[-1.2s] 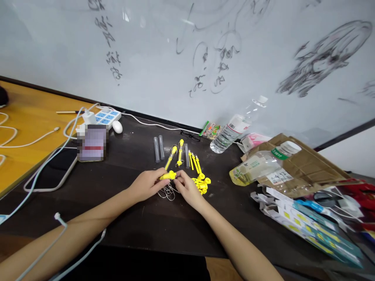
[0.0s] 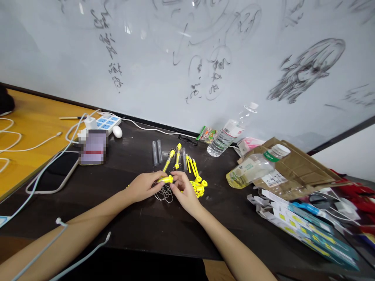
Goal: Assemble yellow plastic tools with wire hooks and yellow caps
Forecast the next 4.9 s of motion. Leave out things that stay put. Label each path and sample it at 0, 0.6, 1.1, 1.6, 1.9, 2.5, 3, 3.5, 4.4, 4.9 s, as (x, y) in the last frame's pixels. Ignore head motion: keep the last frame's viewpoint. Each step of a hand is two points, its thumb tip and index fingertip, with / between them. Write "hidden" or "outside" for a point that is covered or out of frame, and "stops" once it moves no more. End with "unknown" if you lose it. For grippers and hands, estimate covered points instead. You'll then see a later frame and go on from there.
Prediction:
yellow plastic cap: (170, 180) (170, 181) (174, 178) (177, 177) (179, 176) (189, 174) hidden hidden hidden hidden
right hand: (171, 185)/(171, 174) (170, 184)/(170, 179) (174, 180)/(174, 175) (180, 175)/(179, 173) (181, 174)/(180, 173) (188, 175)/(188, 173) (188, 175)/(185, 170) (174, 183)/(173, 180) (184, 184)/(181, 184) (168, 189)/(167, 181)

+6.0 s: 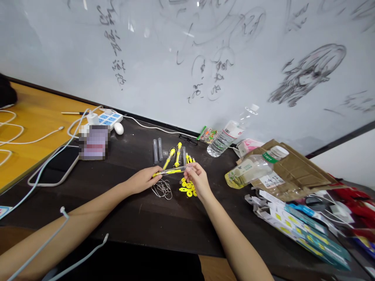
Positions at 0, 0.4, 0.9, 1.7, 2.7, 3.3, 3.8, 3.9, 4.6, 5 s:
yellow plastic tool stem with wire hook: (157, 174) (157, 174) (156, 175) (147, 172) (151, 160) (146, 157) (150, 158) (151, 158) (163, 178) (167, 177)
clear plastic tube: (175, 169) (177, 169) (183, 169) (182, 175) (156, 147) hidden hidden hidden (160, 156) (160, 156)
clear plastic tube: (155, 151) (155, 151) (155, 151) (155, 151) (155, 151) (137, 142) (142, 146) (143, 147) (152, 154) (152, 154)
clear plastic tube: (160, 149) (160, 149) (160, 149) (160, 149) (160, 149) (142, 139) (147, 144) (148, 145) (157, 152) (157, 152)
left hand: (162, 176)/(163, 175) (163, 176)/(163, 174) (163, 176)/(161, 178) (154, 160)/(153, 166) (151, 158)/(153, 166) (143, 154)/(146, 163) (148, 156)/(150, 165) (148, 156)/(150, 165) (165, 180)/(165, 185) (164, 179)/(167, 180)
right hand: (187, 168)/(187, 167) (190, 166)/(190, 166) (198, 162)/(196, 162) (194, 156)/(190, 155) (160, 146)/(162, 144) (135, 154)/(132, 146) (150, 157)/(150, 151) (152, 155)/(153, 151) (168, 182)/(167, 183) (172, 180)/(172, 182)

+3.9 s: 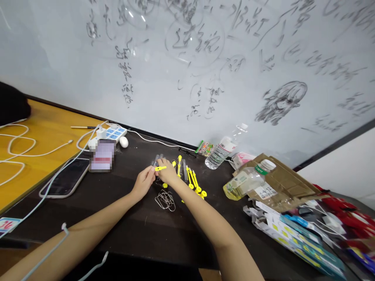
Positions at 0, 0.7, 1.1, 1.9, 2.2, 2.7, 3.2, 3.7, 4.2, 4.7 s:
yellow plastic tool stem with wire hook: (157, 169) (168, 189) (171, 188) (172, 191) (169, 192) (172, 190) (171, 193) stops
clear plastic tube: (149, 157) (164, 164) stops
clear plastic tube: (154, 156) (166, 163) stops
left hand: (155, 168)/(156, 176) (171, 191)/(170, 196) (169, 190)/(172, 191) (171, 193)/(171, 194) (171, 195)/(172, 195) (171, 191)/(170, 196) (171, 194)/(172, 197) stops
right hand: (156, 167)/(157, 163) (173, 193)/(172, 194) (177, 191)/(176, 193) (177, 190)/(178, 195) (178, 188)/(179, 194) (174, 194)/(174, 195) (175, 192)/(176, 199) (173, 195)/(174, 201) (174, 193)/(178, 201) (176, 192)/(177, 201)

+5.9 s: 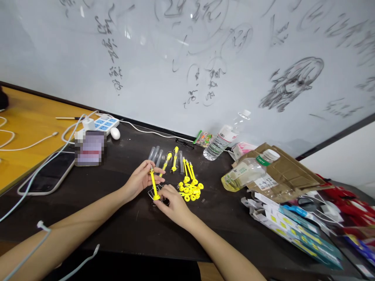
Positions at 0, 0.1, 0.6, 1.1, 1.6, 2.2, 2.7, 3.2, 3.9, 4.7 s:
yellow plastic tool stem with wire hook: (154, 184) (155, 183) (161, 183) (161, 184) (160, 184) (160, 192) stops
left hand: (154, 164)/(153, 167) (152, 163)/(151, 166) (156, 172)/(157, 178) (161, 183)/(166, 178) (162, 187)/(167, 182) (164, 196)/(166, 195) (165, 199)/(166, 195) (165, 198)/(163, 195) (162, 196)/(168, 184) (165, 198)/(162, 195)
right hand: (155, 201)/(156, 203) (157, 198)/(159, 200) (164, 190)/(164, 195) (165, 189)/(164, 195) (163, 190)/(166, 193) (171, 190)/(170, 184) (170, 182)/(168, 186) (170, 182)/(167, 186) (168, 184)/(166, 192) (171, 181)/(173, 190)

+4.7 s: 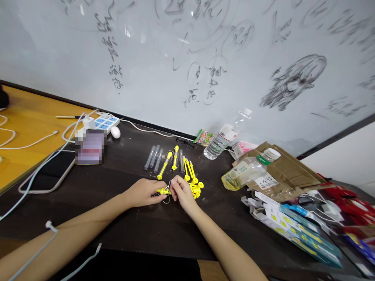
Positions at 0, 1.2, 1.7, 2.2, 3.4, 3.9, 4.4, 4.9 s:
left hand: (165, 197)/(162, 194) (165, 192)/(161, 198) (161, 190)/(159, 191) (166, 202)/(160, 192) (165, 198)/(158, 194) stops
right hand: (171, 180)/(173, 189) (171, 183)/(167, 184) (163, 193)/(160, 190) (161, 193)/(167, 182) (162, 189)/(167, 199) stops

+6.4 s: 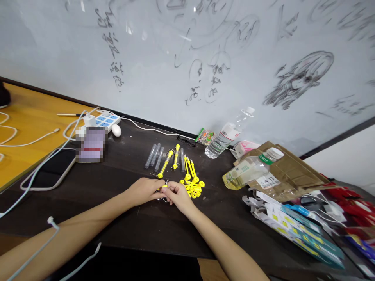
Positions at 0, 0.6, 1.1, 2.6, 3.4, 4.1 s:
left hand: (165, 194)/(159, 191) (166, 195)/(160, 192) (166, 195)/(161, 192) (163, 183)/(161, 188) (164, 187)/(162, 191) (165, 197)/(162, 191)

